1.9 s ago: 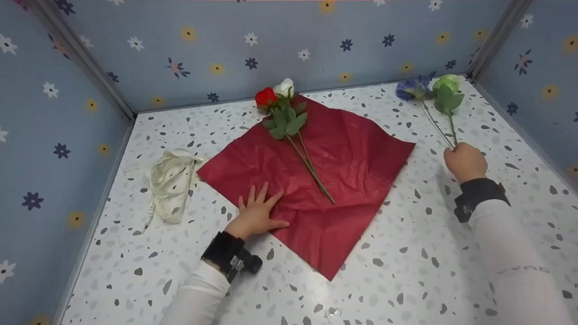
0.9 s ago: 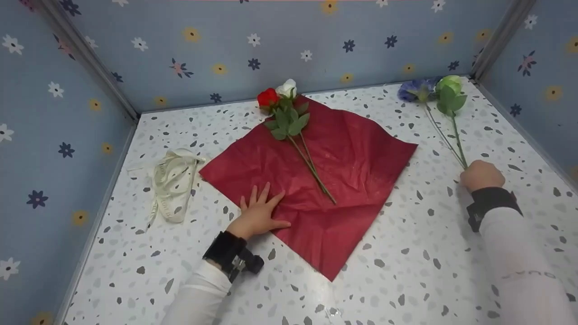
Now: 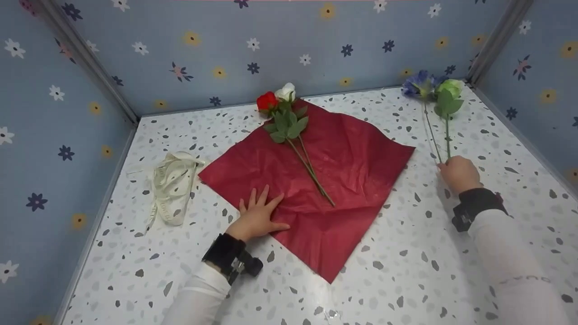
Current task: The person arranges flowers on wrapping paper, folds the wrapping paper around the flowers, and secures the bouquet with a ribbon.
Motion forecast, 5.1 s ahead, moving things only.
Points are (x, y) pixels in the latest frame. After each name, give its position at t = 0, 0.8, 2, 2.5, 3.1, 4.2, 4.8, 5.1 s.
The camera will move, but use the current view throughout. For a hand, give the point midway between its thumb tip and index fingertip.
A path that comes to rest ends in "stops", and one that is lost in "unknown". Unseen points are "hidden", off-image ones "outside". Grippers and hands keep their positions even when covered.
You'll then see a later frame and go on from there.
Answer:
blue artificial flower: (425, 104) (401, 65) (336, 90) (316, 107) (312, 112) stops
right hand: (435, 166) (404, 146) (344, 159) (329, 166) (327, 174) (318, 183) (316, 182) (321, 177)

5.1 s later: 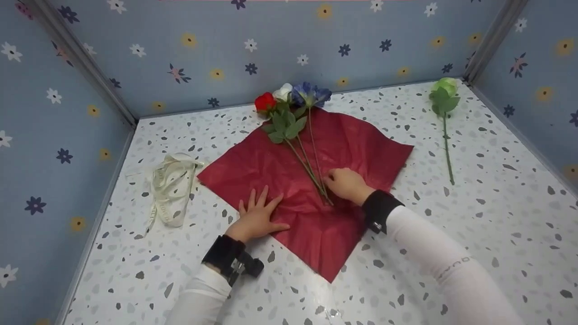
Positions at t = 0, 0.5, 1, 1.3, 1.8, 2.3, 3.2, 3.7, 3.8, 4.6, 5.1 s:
light green artificial rose: (444, 116) (444, 116) (444, 116) (444, 116) (444, 116) (444, 116) (447, 117) (428, 113) (425, 112) (344, 68) (306, 90)
right hand: (320, 177) (333, 162) (379, 141) (400, 141) (434, 150) (442, 166) (435, 179) unknown

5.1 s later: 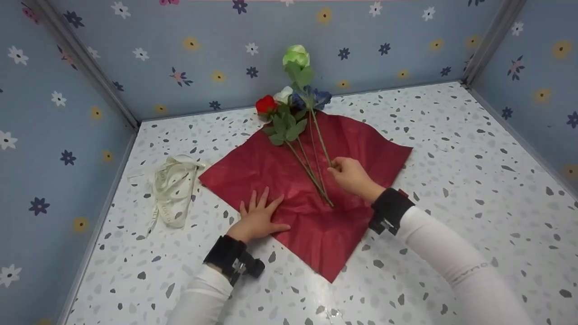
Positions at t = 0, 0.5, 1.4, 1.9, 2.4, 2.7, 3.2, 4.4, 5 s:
light green artificial rose: (306, 93) (299, 120) (301, 124) stops
right hand: (323, 166) (316, 180) (317, 185) (326, 183) (345, 184) (358, 193) (364, 195) (369, 197) (373, 196)

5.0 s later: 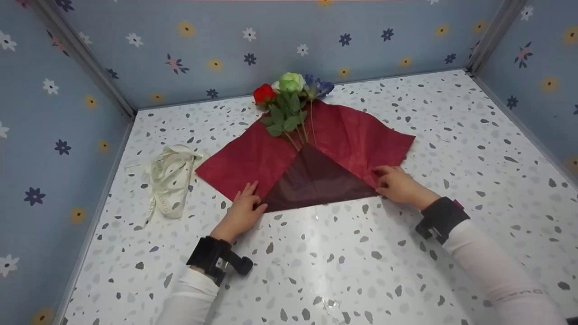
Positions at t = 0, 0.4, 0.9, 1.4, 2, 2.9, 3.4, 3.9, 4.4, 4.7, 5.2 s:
left hand: (256, 204) (254, 193) (287, 205) (286, 211) (288, 214) (255, 213) (223, 193) (208, 198) (212, 197) (238, 193) (286, 185)
right hand: (372, 187) (371, 187) (370, 187) (352, 178) (306, 206) (369, 187) (342, 174) (302, 182) unknown

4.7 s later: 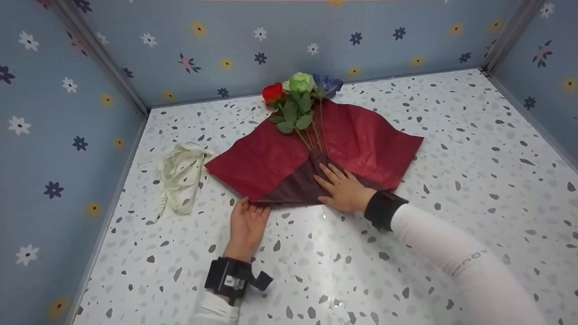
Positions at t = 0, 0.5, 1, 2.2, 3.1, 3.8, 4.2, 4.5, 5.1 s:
dark red wrapping paper: (318, 159) (321, 156) (334, 152) (338, 148) (333, 169) stops
left hand: (246, 190) (294, 183) (302, 165) (323, 178) (313, 194) (295, 156) (268, 147) (256, 147) (317, 201)
right hand: (309, 183) (316, 180) (315, 180) (322, 180) (318, 203) unknown

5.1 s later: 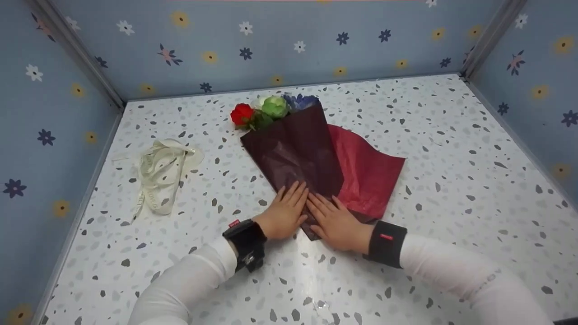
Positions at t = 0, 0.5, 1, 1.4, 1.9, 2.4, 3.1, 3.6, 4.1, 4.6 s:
dark red wrapping paper: (320, 172) (320, 172) (320, 172) (320, 175) hidden hidden (284, 175) stops
left hand: (302, 201) (304, 211) (304, 211) (306, 215) (306, 216) (305, 216) (297, 227) (317, 226) (322, 237) (324, 240)
right hand: (303, 212) (320, 214) (377, 181) (396, 156) unknown

